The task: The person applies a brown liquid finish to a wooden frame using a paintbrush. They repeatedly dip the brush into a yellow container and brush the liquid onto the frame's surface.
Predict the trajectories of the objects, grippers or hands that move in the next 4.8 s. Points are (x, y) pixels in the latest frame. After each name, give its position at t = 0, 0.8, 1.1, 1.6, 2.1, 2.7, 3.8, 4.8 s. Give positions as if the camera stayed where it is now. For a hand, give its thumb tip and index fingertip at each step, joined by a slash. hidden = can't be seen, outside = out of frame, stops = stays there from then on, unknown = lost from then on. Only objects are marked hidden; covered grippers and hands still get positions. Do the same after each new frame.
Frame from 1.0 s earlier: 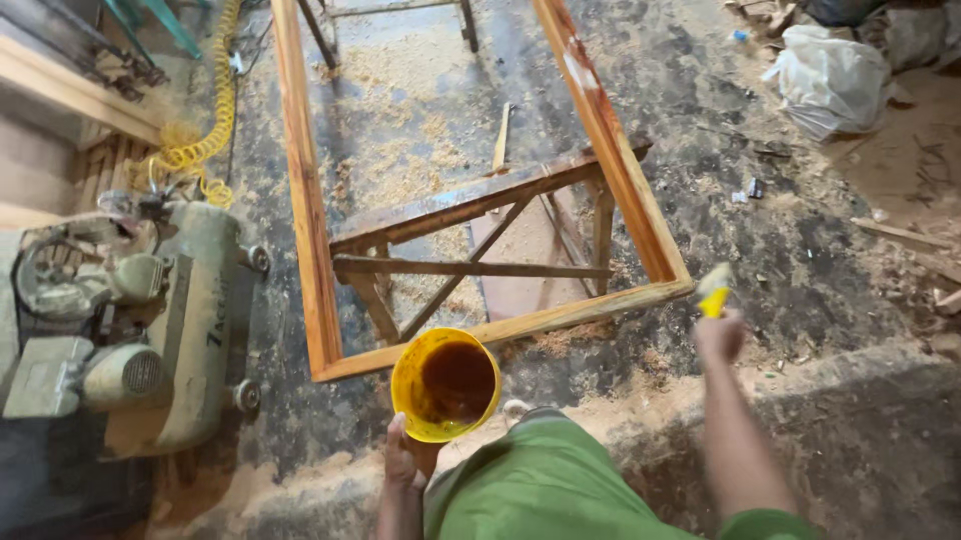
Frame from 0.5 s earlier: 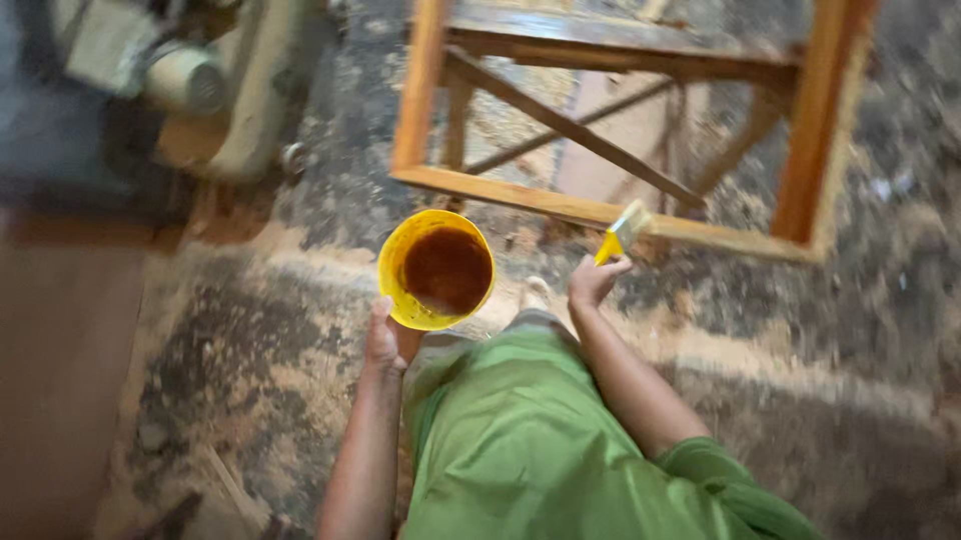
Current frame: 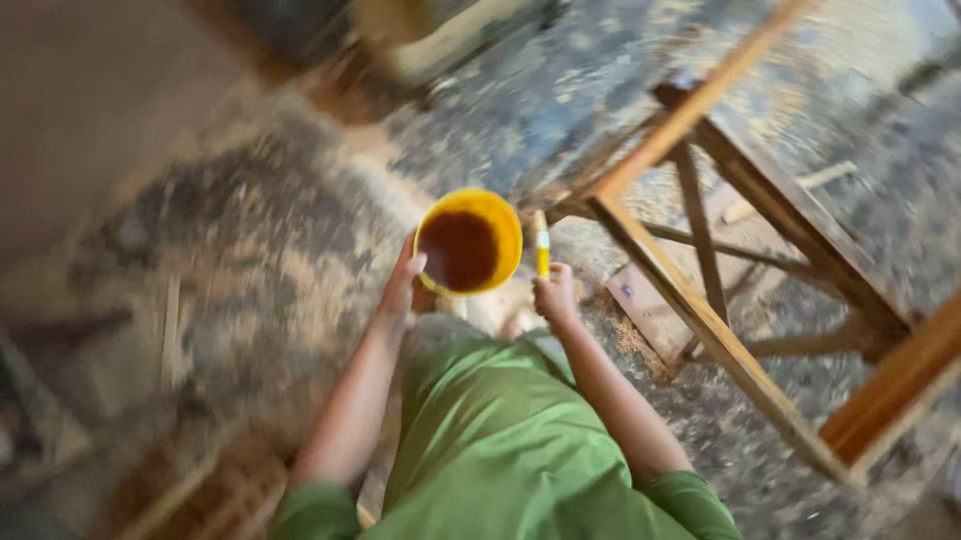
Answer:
yellow plastic container: (467, 241) (347, 217) (336, 215) (324, 205) (332, 212) stops
yellow-handled paintbrush: (542, 252) (386, 172) (362, 174) (351, 179) (345, 207) (350, 207) (354, 204) (355, 200)
left hand: (421, 260)/(430, 225) (324, 232)/(319, 222) (317, 224)/(314, 215) (314, 218)/(305, 202) (321, 229)/(312, 222) stops
right hand: (537, 279)/(548, 266) (383, 189)/(384, 186) (358, 188)/(360, 188) (348, 192)/(350, 190) (344, 215)/(353, 211) (350, 212)/(355, 219) (352, 211)/(354, 219) (344, 216)/(354, 214)

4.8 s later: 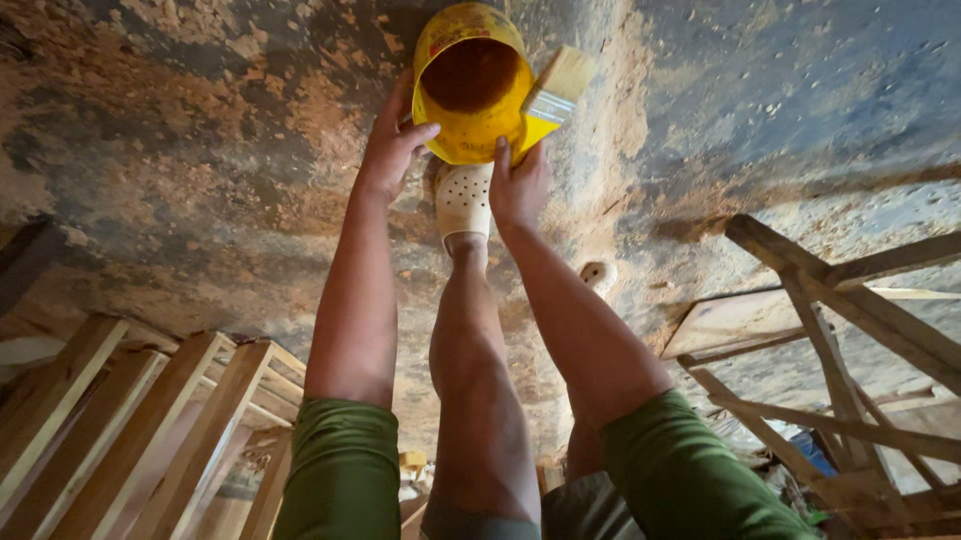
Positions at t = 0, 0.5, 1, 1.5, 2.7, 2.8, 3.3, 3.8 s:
yellow-handled paintbrush: (544, 116) (509, 118) (509, 119) (514, 116) (512, 117) (512, 114) (537, 112) (523, 110)
right hand: (503, 143)/(522, 141) (491, 148)/(503, 169) (484, 138)/(484, 165) (480, 143)/(479, 166) (490, 147)/(494, 171) (492, 150)/(500, 172) (528, 157)/(515, 166) (516, 154)/(507, 164)

